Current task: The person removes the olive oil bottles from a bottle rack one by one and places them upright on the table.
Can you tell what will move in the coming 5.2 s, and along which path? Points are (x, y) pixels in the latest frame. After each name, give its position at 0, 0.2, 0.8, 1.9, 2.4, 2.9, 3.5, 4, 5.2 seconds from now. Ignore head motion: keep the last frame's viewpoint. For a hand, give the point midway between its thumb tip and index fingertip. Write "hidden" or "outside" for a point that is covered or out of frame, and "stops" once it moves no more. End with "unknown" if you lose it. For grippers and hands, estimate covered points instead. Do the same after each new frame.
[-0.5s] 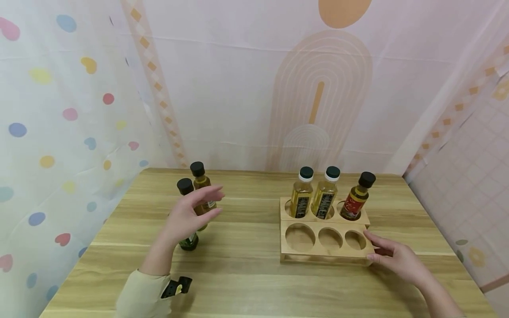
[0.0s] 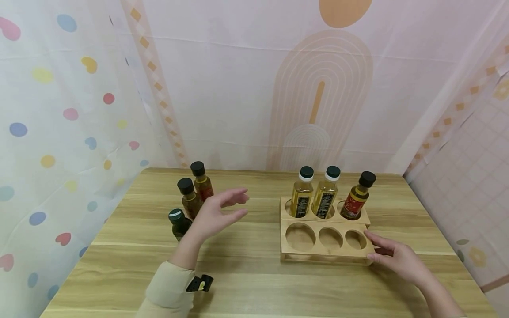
olive oil bottle with black label: (301, 194) (301, 194) (301, 194) (302, 194) (302, 194) (302, 193) (299, 184) (280, 180) (242, 187)
left hand: (236, 200) (247, 203) (273, 196) (296, 175) (296, 173) (296, 172) (289, 160) (269, 156) (231, 164)

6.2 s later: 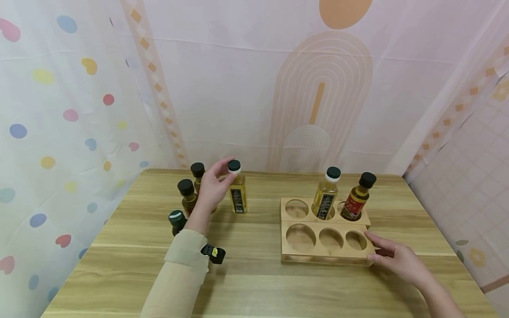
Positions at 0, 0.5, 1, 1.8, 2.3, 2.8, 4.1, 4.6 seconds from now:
left hand: (225, 166) (225, 166) (223, 165) (222, 175) (230, 190) (248, 202) (307, 191) (310, 186)

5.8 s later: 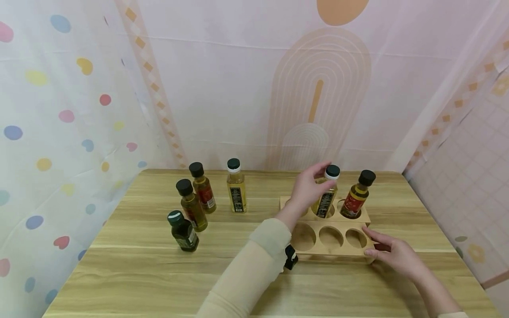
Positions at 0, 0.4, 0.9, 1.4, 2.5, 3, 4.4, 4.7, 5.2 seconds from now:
olive oil bottle with black label: (325, 193) (325, 194) (327, 190) (323, 187) (289, 191) (267, 192) (235, 208) stops
left hand: (321, 171) (321, 172) (322, 167) (317, 163) (280, 166) (256, 168) (223, 184) stops

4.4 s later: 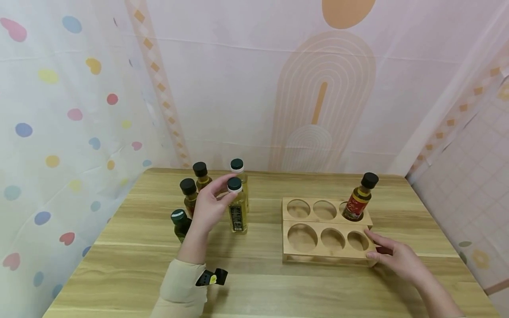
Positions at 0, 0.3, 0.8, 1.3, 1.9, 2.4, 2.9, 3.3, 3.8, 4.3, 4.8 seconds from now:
left hand: (226, 184) (224, 184) (224, 185) (223, 185) (218, 188) (216, 192) (225, 200) (243, 207) (275, 218) (302, 219) (326, 207)

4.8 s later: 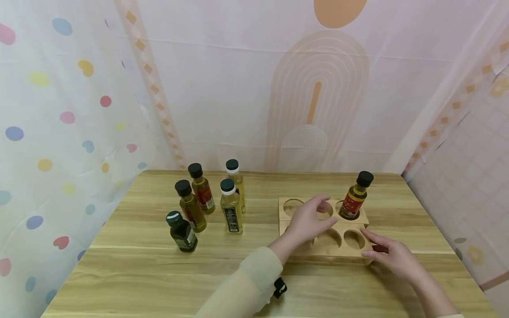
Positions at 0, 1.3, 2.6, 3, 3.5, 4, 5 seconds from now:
olive oil bottle with red label: (355, 198) (355, 198) (355, 199) (354, 194) (342, 194) (320, 201) (256, 220)
left hand: (322, 206) (350, 180) (350, 180) (349, 174) (336, 173) (313, 179) (244, 197)

